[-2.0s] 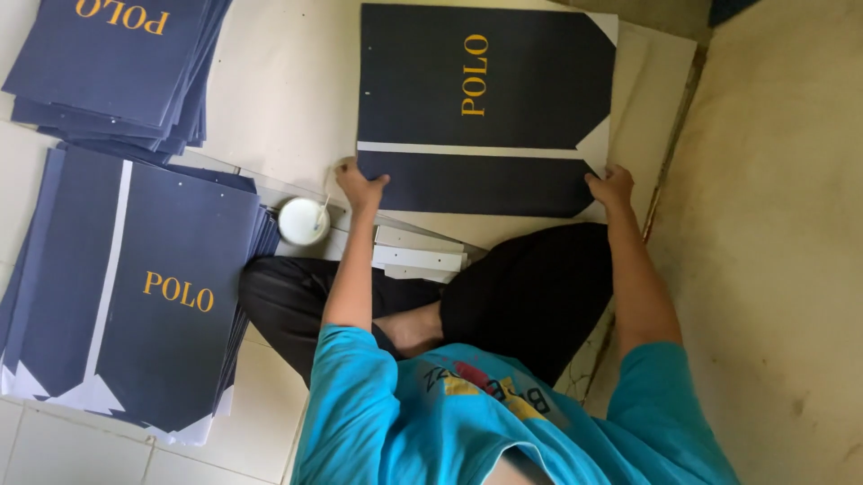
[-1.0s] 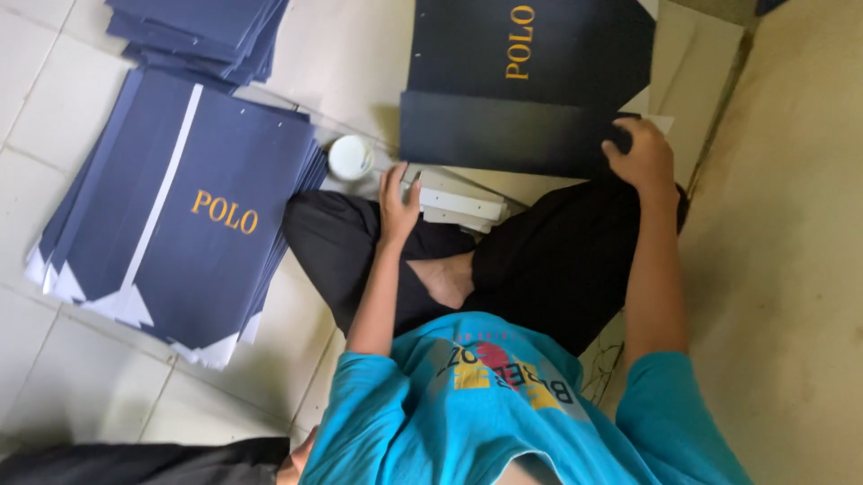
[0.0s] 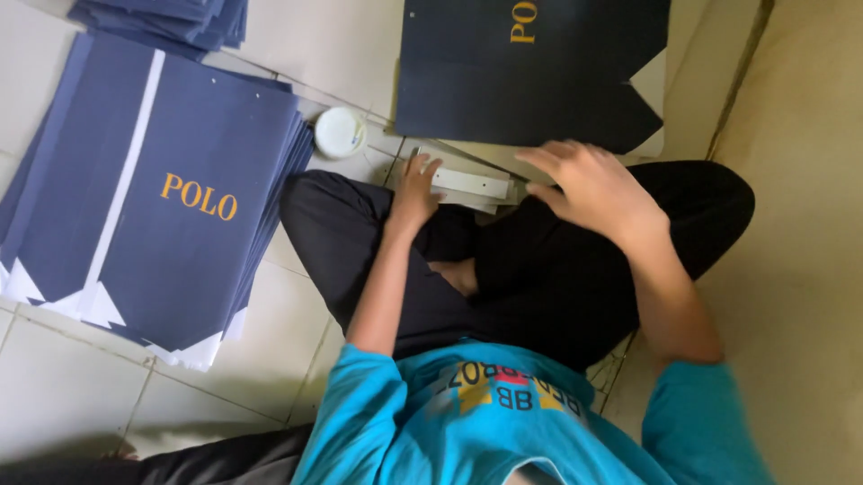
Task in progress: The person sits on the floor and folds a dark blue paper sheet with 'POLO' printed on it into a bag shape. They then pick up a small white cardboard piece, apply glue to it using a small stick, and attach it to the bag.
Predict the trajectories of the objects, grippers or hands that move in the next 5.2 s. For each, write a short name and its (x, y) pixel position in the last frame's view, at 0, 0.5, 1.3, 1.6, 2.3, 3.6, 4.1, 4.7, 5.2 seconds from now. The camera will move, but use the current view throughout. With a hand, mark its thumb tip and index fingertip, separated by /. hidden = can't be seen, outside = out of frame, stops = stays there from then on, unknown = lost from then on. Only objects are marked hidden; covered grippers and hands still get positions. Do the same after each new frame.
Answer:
bunch of white cardboard strips: (469, 179) (464, 174) (464, 166) (460, 163) (457, 115) (457, 120) (464, 125) (459, 121) (467, 136)
left hand: (443, 195)/(439, 163) (445, 181)/(450, 164) (441, 182)/(450, 149) (441, 167)/(453, 140) (463, 124)/(456, 97) (465, 127)/(458, 105) (477, 142)/(471, 113) (468, 139)/(456, 89) (470, 147)/(471, 106)
right hand: (532, 191)/(519, 158) (478, 187)/(473, 165) (475, 177)/(471, 152) (473, 172)/(471, 158) (479, 123)/(480, 119) (491, 114)/(496, 110) (459, 159)/(469, 142) (456, 158)/(461, 149) (456, 160)/(461, 152)

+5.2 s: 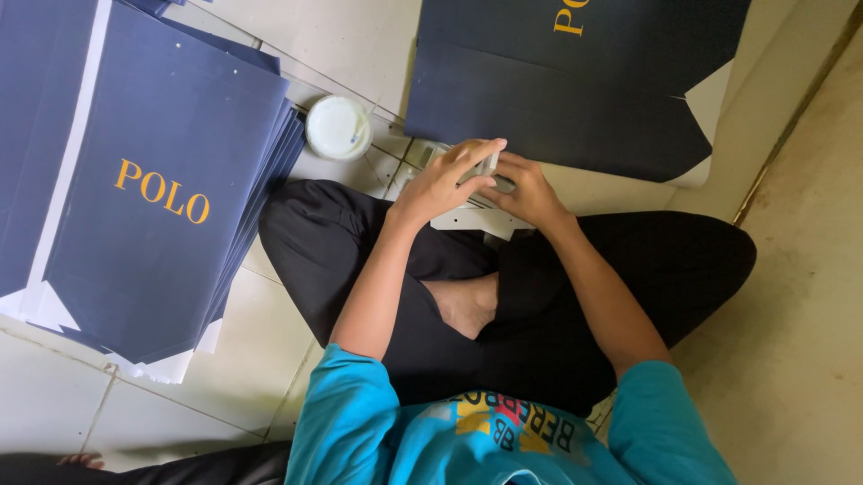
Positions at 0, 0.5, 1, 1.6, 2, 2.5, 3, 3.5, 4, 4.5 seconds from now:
dark blue POLO paper bag sheet: (573, 69) (573, 69) (573, 69) (573, 69) (573, 69) (573, 69) (573, 69) (573, 69) (623, 33) (596, 24)
bunch of white cardboard strips: (488, 163) (460, 136) (473, 174) (467, 170) (462, 173) (467, 170) (466, 172) (467, 181) (483, 186) (483, 186)
single white cardboard strip: (481, 218) (481, 218) (481, 218) (475, 197) (495, 176) (470, 170) hidden hidden hidden hidden
left hand: (491, 180)/(501, 138) (454, 127)/(408, 112) (437, 159)/(432, 148) (439, 161)/(428, 159) (437, 161)/(429, 164) (440, 164)/(437, 131) (446, 172)/(451, 154) (459, 178)/(452, 158) (442, 122)/(417, 92) (425, 112)/(408, 72)
right hand: (472, 187)/(478, 178) (501, 160)/(500, 156) (512, 189)/(512, 183) (494, 215)/(492, 203) (514, 176)/(506, 174) (495, 181)/(494, 167) (481, 199)/(488, 175) (472, 203)/(480, 187) (564, 171)/(572, 143) (675, 136)/(711, 127)

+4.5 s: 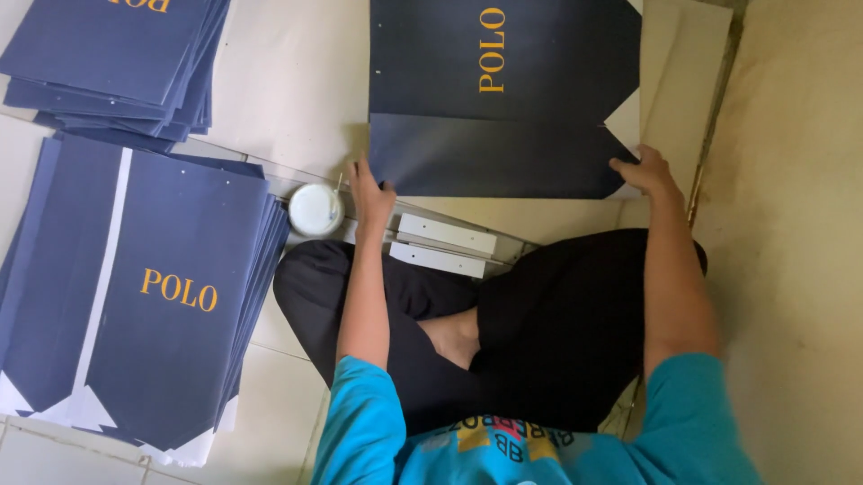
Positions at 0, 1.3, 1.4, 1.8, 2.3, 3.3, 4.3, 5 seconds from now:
dark blue POLO paper bag sheet: (503, 92) (500, 129) (493, 130) (464, 126) (447, 126) (446, 131) (471, 134) (473, 132)
small glue applicator stick: (336, 194) (336, 194) (336, 194) (336, 194) (336, 194) (311, 180) (353, 160) (398, 149)
left hand: (387, 183)/(367, 155) (428, 233)/(422, 211) (419, 225)/(412, 206) (326, 200)/(310, 187) (395, 239)/(387, 220) (401, 251)/(394, 207) (437, 246)/(438, 211) (450, 267)/(450, 215)
right hand: (609, 160)/(641, 147) (492, 222)/(485, 202) (462, 214)/(457, 196) (377, 207)/(394, 197) (388, 208)/(392, 209) (310, 171)/(314, 168) (363, 139)/(370, 148) (410, 129)/(416, 136)

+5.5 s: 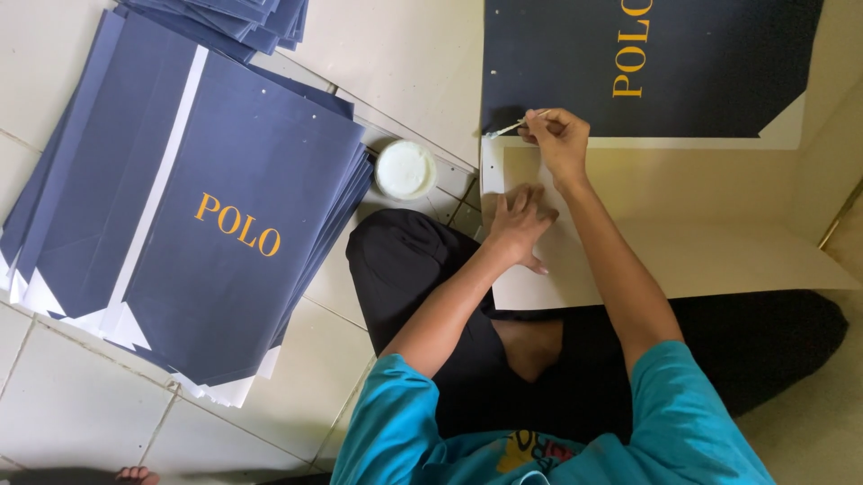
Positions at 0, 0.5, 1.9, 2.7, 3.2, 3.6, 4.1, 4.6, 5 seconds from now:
dark blue POLO paper bag sheet: (645, 140) (646, 142) (646, 145) (655, 150) stops
small glue applicator stick: (511, 128) (515, 133) (562, 136) (625, 141) (609, 138) (533, 157) (536, 154) (526, 154) (527, 155)
left hand: (545, 275)/(555, 217) (544, 277)/(555, 218) (544, 276)/(556, 216) (548, 280)/(558, 212) (563, 290)/(568, 219) (571, 281)/(572, 227) (567, 275)/(570, 228) stops
right hand: (529, 111)/(532, 119) (534, 114)/(536, 124) (582, 122)/(583, 127) (642, 131)/(644, 134) (631, 128)/(634, 138) (546, 145)/(550, 151) stops

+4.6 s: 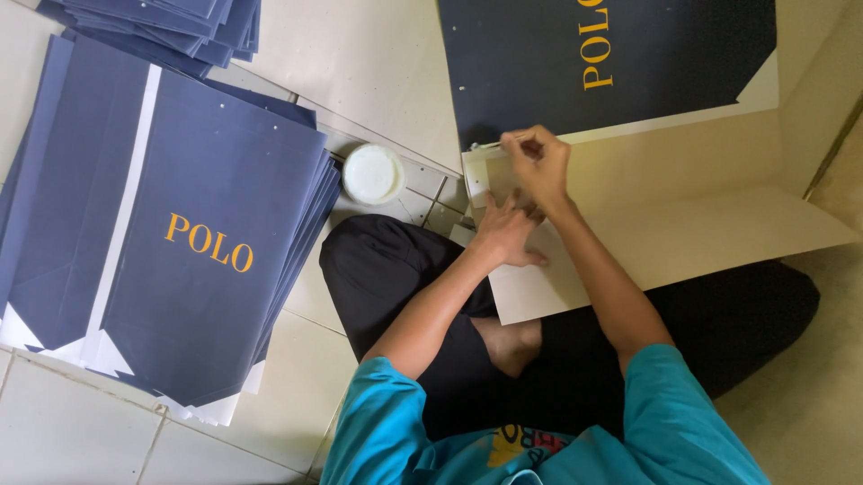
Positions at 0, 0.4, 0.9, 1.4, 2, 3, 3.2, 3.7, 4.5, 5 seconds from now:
small glue applicator stick: (491, 144) (492, 145) (486, 144) (485, 145) (500, 144) (487, 149) (519, 143) (507, 146) (522, 138) (545, 139)
right hand: (505, 137)/(512, 142) (506, 136)/(512, 141) (501, 138)/(505, 137) (498, 141)/(499, 133) (515, 138)/(513, 134) (504, 140)/(503, 139) (534, 131)/(533, 129) (524, 138)/(521, 135) (537, 128)/(536, 128) (560, 126)/(558, 127)

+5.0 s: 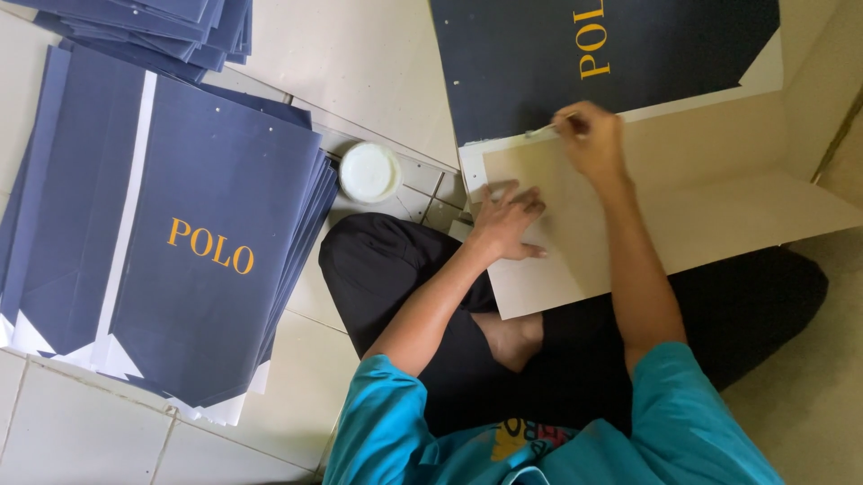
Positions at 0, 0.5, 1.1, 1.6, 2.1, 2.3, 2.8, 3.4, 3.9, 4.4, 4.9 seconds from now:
small glue applicator stick: (542, 131) (504, 141) (491, 139) (487, 142) (485, 138) (490, 142) (485, 143) (495, 145) (509, 141) (519, 138) (528, 133)
right hand: (556, 117)/(555, 118) (519, 131)/(520, 128) (510, 129)/(510, 129) (504, 130)/(504, 130) (502, 128)/(500, 127) (504, 132)/(502, 130) (498, 131)/(498, 129) (506, 134)/(505, 131) (525, 130)/(522, 128) (535, 126)/(533, 125) (545, 121)/(544, 121)

